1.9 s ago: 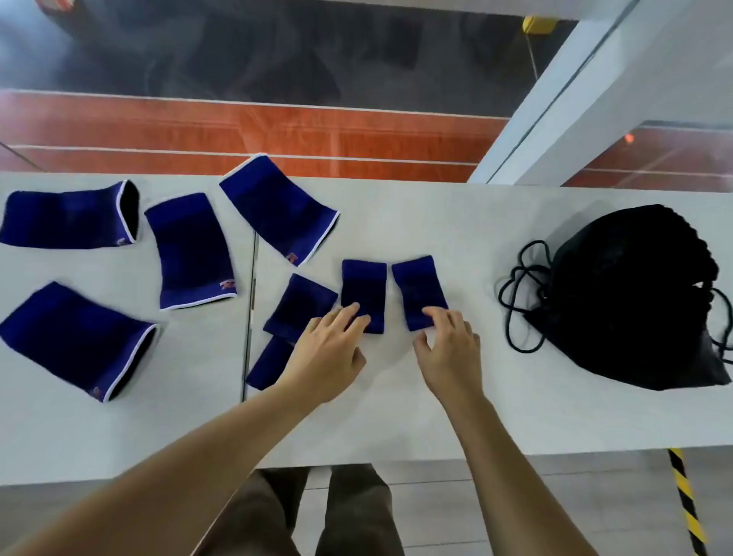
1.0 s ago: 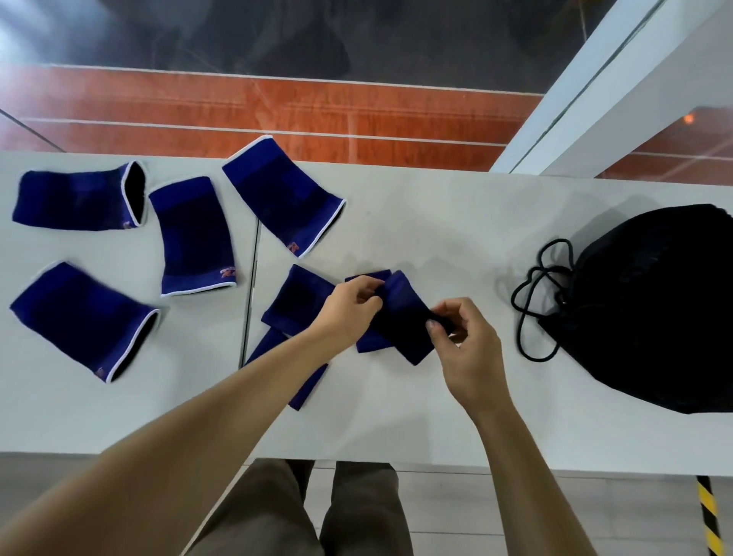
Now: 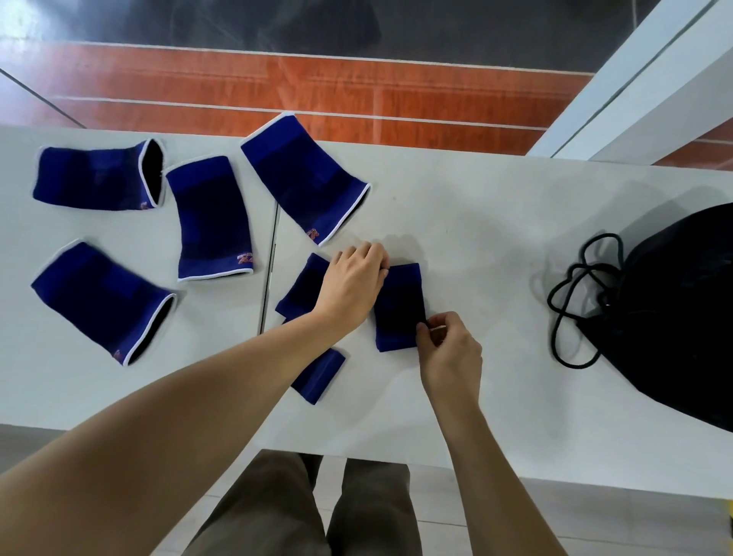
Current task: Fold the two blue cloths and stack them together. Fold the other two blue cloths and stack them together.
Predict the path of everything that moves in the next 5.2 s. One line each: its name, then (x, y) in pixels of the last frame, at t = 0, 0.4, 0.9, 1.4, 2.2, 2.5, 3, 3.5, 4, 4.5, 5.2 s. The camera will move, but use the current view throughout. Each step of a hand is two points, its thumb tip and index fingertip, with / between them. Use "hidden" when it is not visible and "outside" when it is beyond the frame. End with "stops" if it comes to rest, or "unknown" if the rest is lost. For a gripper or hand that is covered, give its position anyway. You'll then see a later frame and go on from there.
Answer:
small blue cloth: (400, 305) (399, 305) (402, 331) (401, 318) (407, 317) (407, 318) (471, 269) (479, 254) stops
small blue cloth: hidden hidden hidden (401, 337) (406, 323) (406, 322) (469, 272) (479, 256) stops
small blue cloth: (304, 288) (304, 288) (304, 288) (304, 288) (304, 288) (304, 288) (304, 288) (304, 288) (304, 288) (318, 309) (317, 309)
small blue cloth: (317, 373) (317, 373) (317, 373) (317, 373) (317, 373) (317, 373) (317, 373) (317, 373) (251, 424) (325, 438) (230, 463)
left hand: (382, 267)/(382, 266) (385, 279)/(384, 267) (377, 378)/(391, 349) (389, 341)/(397, 324) (385, 307)/(381, 298) (389, 307)/(389, 301) (450, 262)/(450, 257) (391, 283)/(410, 252) (278, 362)/(293, 313) (311, 373)/(323, 330) (328, 348)/(336, 341)
right hand: (424, 322)/(431, 325) (414, 320)/(428, 328) (414, 351)/(422, 351) (418, 348)/(416, 335) (425, 324)/(441, 307) (428, 332)/(422, 320) (486, 318)/(489, 278) (491, 297)/(495, 260) (329, 376)/(327, 356) (404, 388)/(420, 381) (390, 353)/(393, 350)

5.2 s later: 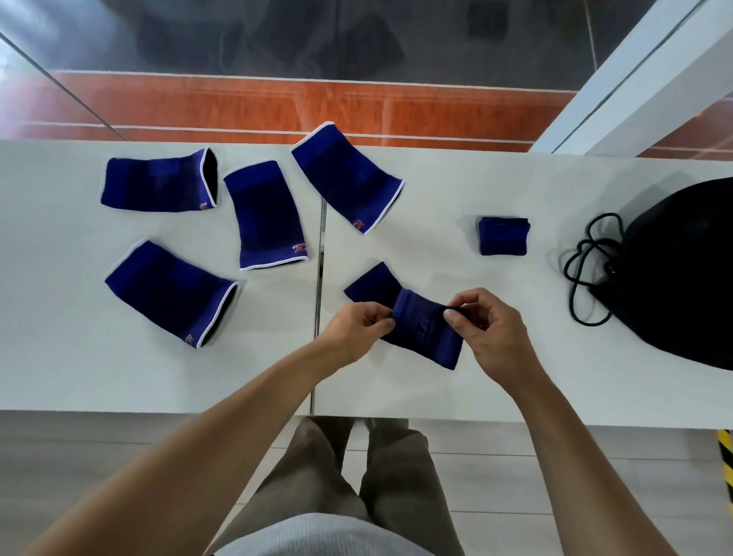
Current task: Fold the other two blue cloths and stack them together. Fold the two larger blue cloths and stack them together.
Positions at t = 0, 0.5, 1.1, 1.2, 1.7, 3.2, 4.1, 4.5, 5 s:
small blue cloth: (373, 285) hidden hidden hidden hidden (396, 298) (460, 228) stops
small blue cloth: (424, 328) (385, 301) (386, 298) (386, 298) (383, 293) (396, 293) (459, 225) stops
large blue cloth with white trim: (347, 178) (347, 178) (347, 178) (347, 178) (347, 178) (347, 178) (358, 189) (365, 248) (384, 290)
left hand: (387, 317)/(391, 313) (359, 279)/(362, 280) (359, 275)/(355, 279) (357, 278)/(354, 274) (383, 347)/(377, 312) (377, 291)/(377, 278) (380, 273)/(371, 242) (379, 335)/(373, 304) (345, 275)/(324, 276)
right hand: (448, 312)/(451, 309) (410, 305)/(415, 302) (411, 301)/(414, 299) (410, 300)/(414, 298) (408, 301)/(413, 303) (411, 300)/(418, 280) (469, 273)/(465, 234) (430, 291)/(421, 264) (398, 356)/(413, 332)

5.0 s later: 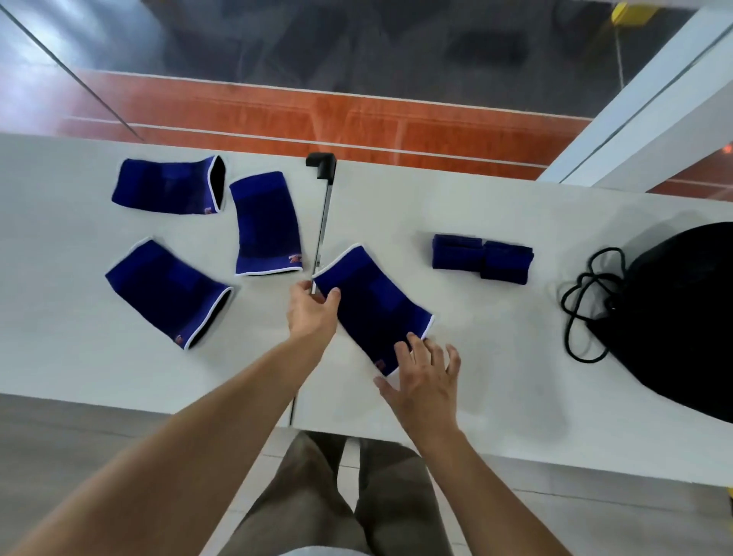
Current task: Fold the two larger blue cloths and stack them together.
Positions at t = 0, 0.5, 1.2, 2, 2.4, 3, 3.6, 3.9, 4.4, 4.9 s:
large blue cloth with white trim: (373, 307) (357, 309) (378, 287) (375, 281) (375, 281) (375, 281) hidden hidden hidden hidden
large blue cloth with white trim: (267, 224) (267, 224) (267, 224) (279, 306) (287, 319) (337, 294) (379, 284) stops
left hand: (336, 289)/(316, 288) (305, 267)/(307, 274) (357, 334)/(362, 296) (314, 388)/(312, 351) (251, 319)/(249, 287) (297, 255)/(292, 253) (350, 243)/(346, 246) (345, 240)/(341, 237) (346, 236)/(345, 239) (354, 283)/(357, 267)
right hand: (383, 375)/(400, 352) (404, 344)/(397, 338) (400, 359)/(399, 330) (344, 350)/(351, 338) (325, 362)/(334, 349) (384, 338)/(389, 333) (417, 329)/(424, 330) (414, 331)/(419, 331) (418, 328)/(424, 332) (414, 329)/(428, 330)

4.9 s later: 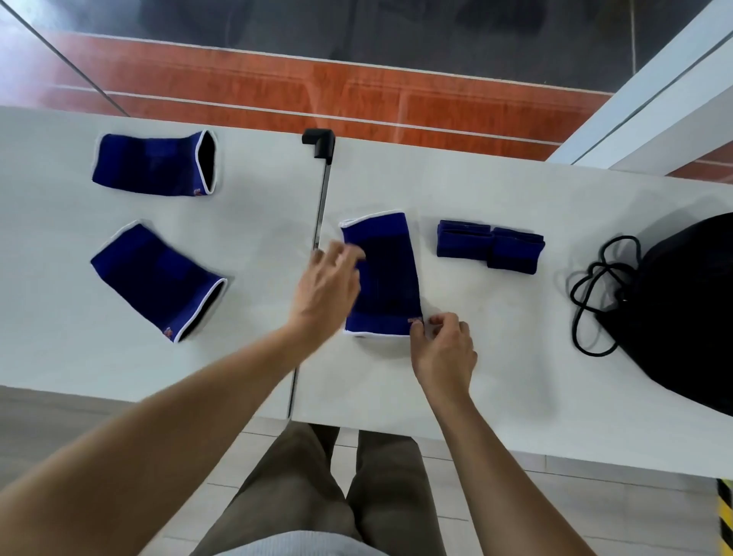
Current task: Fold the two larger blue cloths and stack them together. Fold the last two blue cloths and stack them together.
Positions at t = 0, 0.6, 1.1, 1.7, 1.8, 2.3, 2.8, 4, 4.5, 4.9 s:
large blue cloth with white trim: hidden (383, 356) (364, 342) (360, 299) (360, 297) (365, 293) (384, 252) (388, 229) stops
large blue cloth with white trim: (384, 274) (376, 297) (359, 296) (359, 293) (359, 290) (365, 287) (384, 247) (388, 225) stops
large blue cloth with white trim: (157, 281) (157, 281) (157, 281) (157, 281) (157, 281) (157, 281) (157, 281) (163, 277) (204, 265) (253, 283)
left hand: (355, 273)/(359, 256) (348, 358)/(359, 330) (343, 343)/(340, 331) (334, 279)/(321, 282) (334, 274)/(320, 279) (345, 312)/(348, 279) (361, 270)/(367, 242) (202, 342)/(192, 309) (204, 333)/(218, 306) (195, 266)/(176, 263)
right hand: (418, 321)/(432, 322) (409, 337)/(414, 326) (392, 332)/(386, 321) (392, 291)/(400, 298) (390, 287)/(399, 295) (389, 285)/(401, 288) (389, 302)/(393, 265) (326, 297)/(322, 268) (238, 325)/(244, 295) (281, 332)/(292, 307)

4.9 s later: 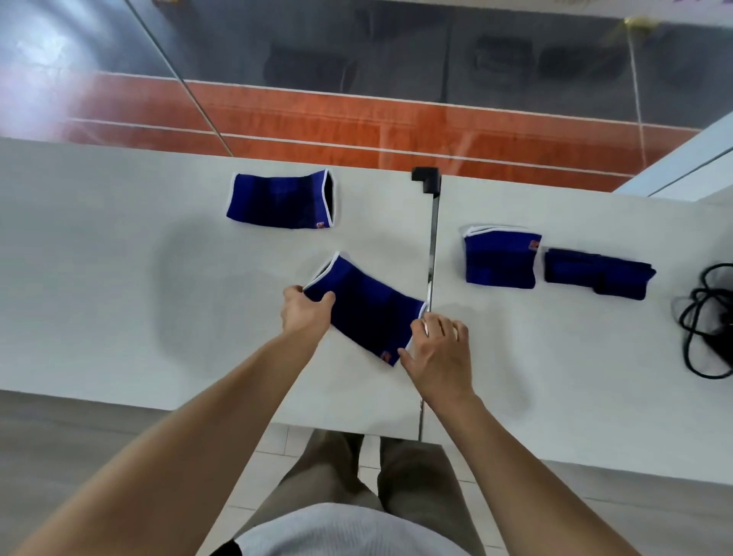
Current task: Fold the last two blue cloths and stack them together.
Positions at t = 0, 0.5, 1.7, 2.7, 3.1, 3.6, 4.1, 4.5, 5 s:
large blue cloth with white trim: (366, 308) (383, 304) (395, 267) (403, 257) (403, 257) (403, 257) hidden hidden hidden
large blue cloth with white trim: (281, 199) (281, 199) (280, 200) (284, 296) (312, 270) (381, 273) (404, 274) stops
left hand: (329, 294)/(303, 290) (334, 281)/(337, 268) (330, 248)/(324, 213) (251, 307)/(243, 318) (260, 257)/(268, 243) (371, 207)/(364, 210) (394, 216)/(397, 215) (396, 213)/(394, 213) (388, 218)/(377, 213)
right hand: (408, 355)/(417, 332) (419, 340)/(418, 328) (412, 322)/(410, 295) (339, 333)/(328, 328) (372, 299)/(367, 295) (435, 306)/(430, 304) (449, 304)/(447, 307) (445, 301)/(446, 306) (438, 305)/(447, 304)

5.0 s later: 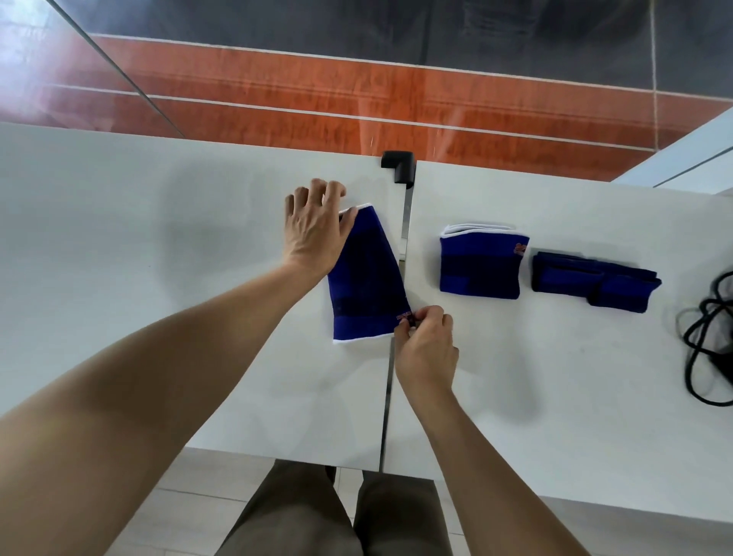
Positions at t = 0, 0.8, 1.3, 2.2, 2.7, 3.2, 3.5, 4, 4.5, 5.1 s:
large blue cloth with white trim: hidden (357, 347) (347, 295) (353, 293) (433, 298) (489, 270) (493, 267) (505, 259) (495, 252) (495, 262)
large blue cloth with white trim: (368, 277) (344, 296) (341, 284) (350, 288) (435, 293) (495, 263) (499, 261) (509, 255) (498, 248) (496, 257)
left hand: (348, 217)/(336, 210) (316, 346)/(318, 343) (315, 281)/(308, 282) (316, 282)/(308, 299) (401, 270)/(400, 277) (459, 243)/(450, 256) (456, 240)/(452, 257) (485, 272)/(489, 238) (486, 280)/(491, 239) (582, 281)/(603, 243)
right hand: (406, 320)/(416, 318) (389, 352)/(379, 329) (377, 280)/(381, 285) (374, 293)/(387, 292) (468, 291)/(464, 291) (528, 255)/(524, 262) (529, 254)/(531, 268) (519, 259)/(536, 253) (517, 286)/(511, 268) (631, 295)/(633, 257)

